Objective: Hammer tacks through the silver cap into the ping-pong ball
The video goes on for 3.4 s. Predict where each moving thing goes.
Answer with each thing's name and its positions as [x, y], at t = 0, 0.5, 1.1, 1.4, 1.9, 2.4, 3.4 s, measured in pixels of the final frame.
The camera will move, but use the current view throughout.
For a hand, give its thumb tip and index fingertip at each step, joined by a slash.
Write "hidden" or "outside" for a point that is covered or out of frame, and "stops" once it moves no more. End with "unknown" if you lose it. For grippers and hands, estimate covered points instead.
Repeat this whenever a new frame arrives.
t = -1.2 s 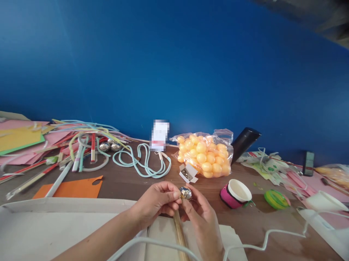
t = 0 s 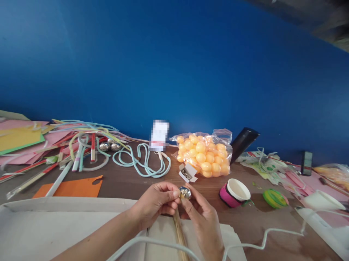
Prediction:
left hand: [180, 192]/[178, 195] [180, 192]/[178, 195] [180, 192]/[178, 196] [180, 192]/[178, 195] [181, 194]/[178, 197] [182, 194]/[176, 195] [175, 182]/[174, 191]

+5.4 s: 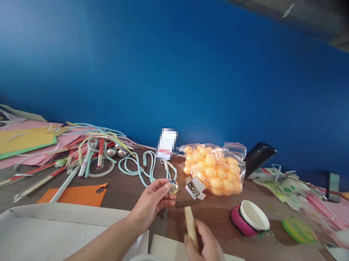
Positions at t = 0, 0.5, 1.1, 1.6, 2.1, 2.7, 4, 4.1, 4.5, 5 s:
ping-pong ball with silver tack cap: [172, 187] [174, 191] [175, 195] [176, 194] [176, 194] [176, 194] [176, 195] [176, 194] [177, 196] [177, 197]
left hand: [170, 184]/[171, 183] [173, 188]/[175, 187] [177, 192]/[176, 192] [178, 192]/[175, 192] [178, 192]/[175, 190] [179, 191]/[175, 189] [180, 195]/[175, 191] [180, 196]/[175, 191] [181, 198]/[177, 192] [181, 200]/[177, 194]

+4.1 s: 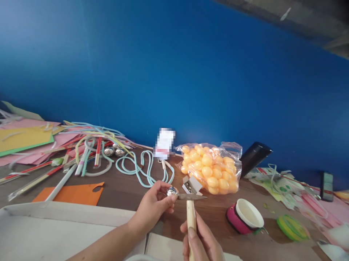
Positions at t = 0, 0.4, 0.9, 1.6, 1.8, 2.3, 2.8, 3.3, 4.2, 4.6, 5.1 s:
ping-pong ball with silver tack cap: [172, 193] [173, 195] [173, 196] [176, 203] [175, 204] [175, 204] [170, 190] [172, 191] [172, 193] [173, 193] [173, 195]
small wooden-handled hammer: [191, 225] [192, 225] [192, 226] [188, 229] [186, 229] [186, 230] [201, 224] [191, 226] [192, 225] stops
left hand: [176, 194]/[172, 190] [177, 197]/[173, 191] [177, 199]/[174, 193] [179, 208]/[176, 198] [179, 209]/[176, 198] [178, 210]/[177, 199] [171, 189]/[171, 186] [171, 189]/[172, 188] [172, 190]/[172, 191] stops
right hand: [189, 222]/[187, 210] [190, 222]/[188, 208] [190, 221]/[187, 209] [186, 223]/[184, 209] [183, 225]/[183, 209] [183, 225]/[183, 209] [198, 221]/[199, 204] [190, 226]/[191, 206] [192, 223]/[193, 203] stops

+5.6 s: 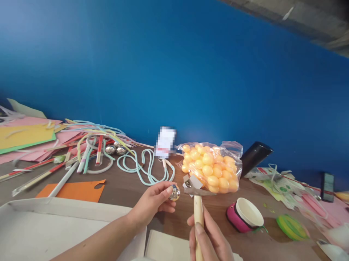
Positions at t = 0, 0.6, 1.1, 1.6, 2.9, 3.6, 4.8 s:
small wooden-handled hammer: [199, 222] [194, 223] [193, 225] [189, 231] [192, 229] [187, 230] [177, 239]
left hand: [172, 188]/[177, 185] [172, 187]/[176, 183] [172, 186]/[176, 183] [169, 185]/[173, 181] [168, 184]/[174, 182] [167, 182]/[174, 183] [165, 182]/[174, 182]
right hand: [194, 221]/[195, 203] [192, 218]/[191, 201] [191, 217]/[188, 200] [189, 217]/[185, 201] [190, 215]/[186, 199] [188, 216]/[185, 200] [174, 225]/[174, 205]

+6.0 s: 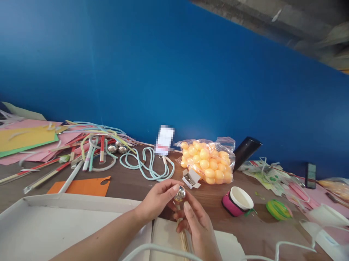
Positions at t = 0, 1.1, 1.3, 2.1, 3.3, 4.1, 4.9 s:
ping-pong ball with silver tack cap: [179, 194] [198, 197] [202, 197] [205, 197] [191, 198] stops
left hand: [178, 185]/[183, 185] [192, 180]/[192, 181] [197, 179]/[194, 177] [192, 175]/[191, 177] [185, 188]/[181, 193] [191, 197]/[186, 202] [190, 196]/[187, 200]
right hand: [186, 201]/[181, 189] [201, 197]/[198, 194] [205, 197]/[201, 193] [208, 197]/[203, 193] [194, 199]/[193, 192] [197, 198]/[193, 196] [198, 199]/[192, 194]

